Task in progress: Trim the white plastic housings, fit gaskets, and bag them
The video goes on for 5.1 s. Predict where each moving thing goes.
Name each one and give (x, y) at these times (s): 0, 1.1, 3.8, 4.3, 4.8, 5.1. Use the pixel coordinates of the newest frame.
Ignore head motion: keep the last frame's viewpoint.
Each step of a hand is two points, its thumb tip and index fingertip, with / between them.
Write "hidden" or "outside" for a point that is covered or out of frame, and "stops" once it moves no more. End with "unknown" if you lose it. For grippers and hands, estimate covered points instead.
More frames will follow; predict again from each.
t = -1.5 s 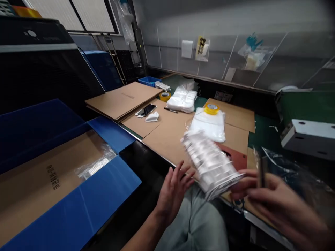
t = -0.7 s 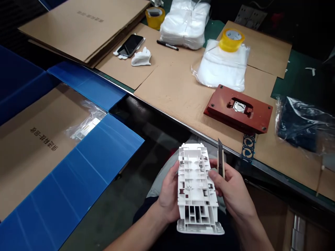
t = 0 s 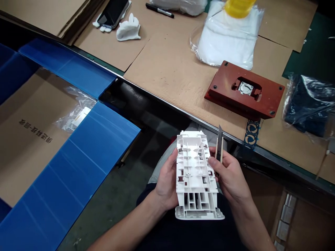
white plastic housing: (196, 174) (197, 161) hidden hidden (148, 150) (163, 151)
cream-handled utility knife: (219, 148) (220, 152) (206, 171) (206, 167) (217, 155) (219, 157)
left hand: (180, 148)/(205, 149) (210, 184)/(196, 147) unknown
right hand: (207, 157)/(206, 150) (212, 170)/(204, 148) (220, 180)/(215, 172) (226, 176)/(214, 165) (229, 167)/(224, 156) (222, 162)/(216, 164)

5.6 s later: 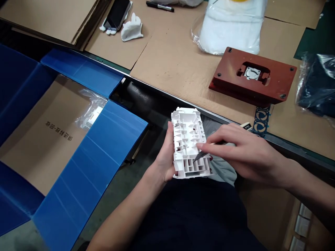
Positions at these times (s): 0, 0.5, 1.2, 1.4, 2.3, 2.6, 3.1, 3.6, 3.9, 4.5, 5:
white plastic housing: (188, 144) (190, 146) (192, 149) (192, 149) (181, 137) (174, 133) (163, 122) (155, 122) (153, 120) (151, 120) (150, 119)
cream-handled utility knife: (220, 143) (211, 143) (210, 146) (210, 146) (215, 126) (219, 128) (227, 143) (219, 146) (219, 142) (215, 146) (208, 148)
left hand: (173, 123)/(203, 126) (175, 125)/(206, 129) (177, 125)/(207, 130) (178, 126)/(208, 129) (162, 123)/(189, 120) (167, 118)/(176, 118) (179, 127)/(167, 109) (178, 128)/(154, 106) (177, 128)/(154, 107) (175, 126)/(152, 107) (175, 126)/(151, 106)
right hand: (220, 153)/(198, 150) (206, 195)/(188, 175) (207, 200)/(190, 176) (205, 200)/(191, 176) (218, 131)/(207, 118) (216, 130)/(212, 123) (214, 140)/(212, 127) (206, 149)/(210, 133) (206, 148)/(211, 130) (199, 155)/(207, 135) (198, 155)/(202, 141)

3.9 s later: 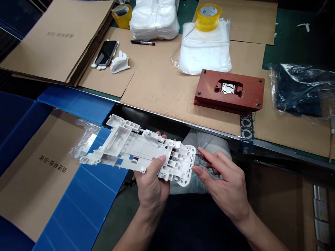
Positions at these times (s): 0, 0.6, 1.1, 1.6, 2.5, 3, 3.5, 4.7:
white plastic housing: (141, 149) (140, 149) (138, 148) (124, 146) (159, 182) (182, 206) (187, 205) (183, 162)
cream-handled utility knife: (206, 160) (203, 165) (197, 168) (207, 169) (232, 140) (231, 138) (221, 152) (329, 136)
left hand: (165, 152)/(142, 135) (163, 151)/(140, 135) (163, 151)/(139, 134) (154, 148)/(129, 132) unknown
right hand: (195, 168)/(198, 149) (189, 177)/(194, 155) (188, 176)/(191, 161) (196, 172)/(204, 173) (208, 168)/(200, 148) (205, 171)/(197, 148) (207, 160)/(205, 154) (316, 135)/(310, 134)

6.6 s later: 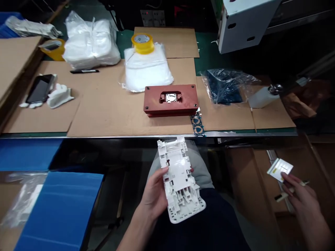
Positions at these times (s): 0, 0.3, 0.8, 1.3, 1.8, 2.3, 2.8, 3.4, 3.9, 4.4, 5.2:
white plastic housing: (179, 179) (173, 178) (156, 183) (157, 179) (158, 177) (160, 180) (161, 183) (160, 187) (159, 183) (160, 202) (162, 206)
cream-handled utility knife: (291, 191) (243, 166) (192, 165) (178, 167) (179, 168) (179, 167) (176, 169) (172, 172) (174, 172) (177, 205) (177, 207)
silver metal plate with yellow strips: (280, 169) (224, 154) (176, 177) (163, 165) (161, 174) (162, 173) (162, 174) (159, 178) (158, 173) (160, 200) (162, 203)
left hand: (169, 168)/(184, 162) (166, 169)/(175, 162) (151, 175)/(156, 167) (148, 170)/(159, 162) (146, 165)/(160, 160) (148, 165)/(162, 162) (144, 168)/(162, 164) (146, 170)/(166, 167) (159, 182)/(152, 164) (167, 213)/(156, 192) (170, 217)/(158, 196)
right hand: (278, 168)/(287, 173) (227, 158)/(230, 154) (176, 173)/(173, 164) (160, 170)/(165, 149) (162, 172)/(165, 155) (162, 170)/(165, 161) (162, 171)/(168, 159) (159, 177)/(159, 171) (159, 177)/(159, 170) (162, 209)/(162, 196) (165, 213)/(163, 201)

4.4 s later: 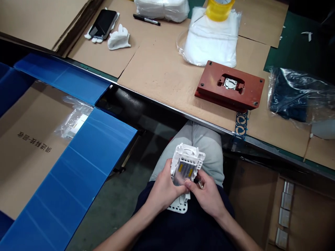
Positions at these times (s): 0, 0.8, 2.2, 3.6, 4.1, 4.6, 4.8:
white plastic housing: (184, 174) (183, 178) (178, 176) (185, 145) (187, 147) stops
cream-handled utility knife: (200, 184) (197, 186) (196, 180) (297, 144) (224, 157) (221, 156) (221, 156)
black square gasket: hidden hidden hidden (275, 118) (192, 148) stops
left hand: (189, 186)/(182, 165) (190, 190)/(180, 168) (187, 184)/(177, 162) (195, 151)/(186, 141) (191, 152)/(189, 143) (192, 152)/(190, 146) (191, 152)/(189, 146)
right hand: (186, 180)/(185, 170) (185, 184)/(184, 174) (182, 179)/(180, 165) (281, 123)/(290, 119) (203, 148)/(209, 134) stops

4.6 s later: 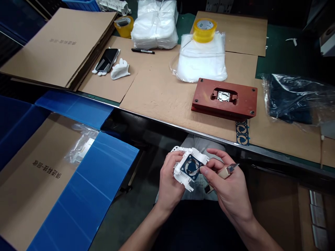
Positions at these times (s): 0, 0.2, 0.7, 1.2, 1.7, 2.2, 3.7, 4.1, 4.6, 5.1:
white plastic housing: (188, 167) (188, 167) (188, 167) (187, 167) (186, 165) (189, 167) (185, 166) (185, 166) (185, 165) (181, 164)
cream-handled utility knife: (224, 174) (223, 174) (224, 175) (223, 173) (226, 174) (217, 171) (211, 178) (210, 180) (212, 186) (225, 171)
black square gasket: (192, 167) (192, 167) (192, 167) (192, 167) (187, 163) (190, 166) (190, 166) (190, 166) (189, 164) (172, 154)
left hand: (194, 171)/(191, 164) (194, 170)/(190, 164) (193, 170)/(190, 164) (193, 169)/(190, 164) (189, 168)/(187, 161) (192, 170)/(190, 163) (188, 168)/(186, 163) (187, 168)/(184, 164) (187, 168)/(185, 162) (190, 165)/(181, 153)
right hand: (202, 166)/(207, 151) (202, 166)/(207, 152) (201, 166)/(207, 151) (200, 166)/(205, 150) (205, 164)/(207, 155) (199, 163)/(200, 154) (192, 173)/(198, 154) (191, 173)/(198, 156) (195, 174)/(199, 158) (211, 162)/(209, 155)

